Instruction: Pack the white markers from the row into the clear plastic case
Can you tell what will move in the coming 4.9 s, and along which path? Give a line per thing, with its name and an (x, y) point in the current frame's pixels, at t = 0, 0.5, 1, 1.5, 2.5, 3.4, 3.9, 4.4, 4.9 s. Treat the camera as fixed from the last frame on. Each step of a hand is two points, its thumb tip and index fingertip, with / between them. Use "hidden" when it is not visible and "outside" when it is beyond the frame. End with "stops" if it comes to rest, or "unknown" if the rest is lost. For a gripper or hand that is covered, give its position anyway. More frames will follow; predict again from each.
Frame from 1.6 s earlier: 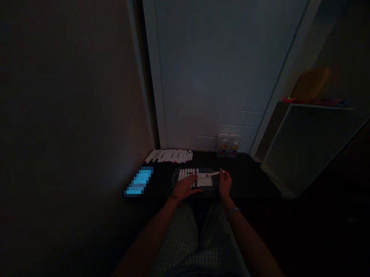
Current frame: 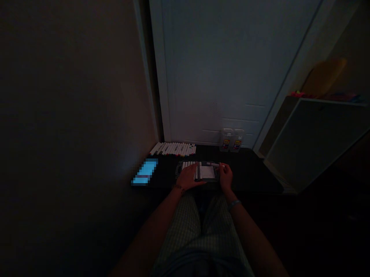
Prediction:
white marker: (214, 165) (204, 170) stops
left hand: (205, 184)/(199, 165) (204, 183)/(201, 168) (204, 183)/(202, 168) (203, 183)/(202, 169) stops
right hand: (221, 165)/(220, 165) (207, 173)/(206, 169) (203, 179)/(201, 174) (203, 180)/(202, 173) (207, 172)/(210, 166) (204, 175)/(207, 165) (204, 175)/(205, 168) stops

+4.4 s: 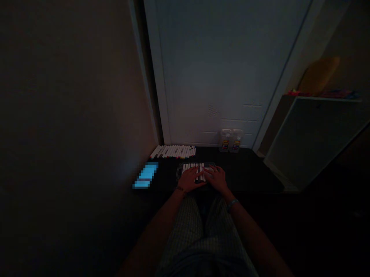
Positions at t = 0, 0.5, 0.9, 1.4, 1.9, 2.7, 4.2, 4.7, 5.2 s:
left hand: (205, 184)/(204, 172) (205, 184)/(204, 172) (205, 184)/(204, 172) (205, 184)/(203, 171) (204, 184)/(203, 173) (205, 184)/(203, 170) (198, 173)/(196, 165) stops
right hand: (206, 175)/(205, 169) (207, 175)/(205, 170) (205, 177)/(205, 170) (205, 176)/(205, 170) (205, 176)/(206, 170) (209, 172)/(209, 168) (212, 171)/(213, 166) stops

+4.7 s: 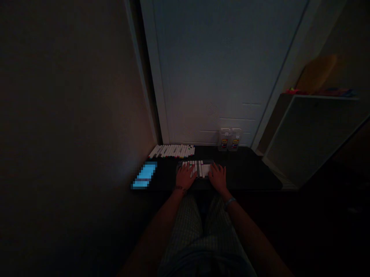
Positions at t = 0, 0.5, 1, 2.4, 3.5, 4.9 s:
right hand: (211, 172)/(211, 165) (212, 172)/(211, 165) (211, 171)/(211, 166) (212, 172)/(211, 165) (204, 176)/(200, 168) (204, 176)/(200, 171)

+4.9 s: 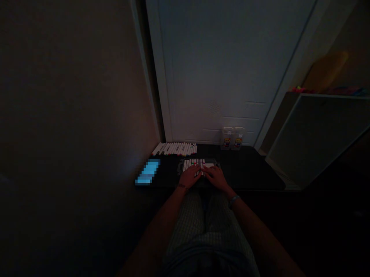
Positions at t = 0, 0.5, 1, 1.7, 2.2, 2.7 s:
white marker: (196, 148) (196, 148) (196, 148) (196, 148) (195, 148) (207, 148)
right hand: (206, 174)/(202, 169) (209, 170)/(206, 166) (213, 168)/(210, 166) (200, 151)/(200, 151) (197, 151)/(199, 149) (208, 149)/(210, 148)

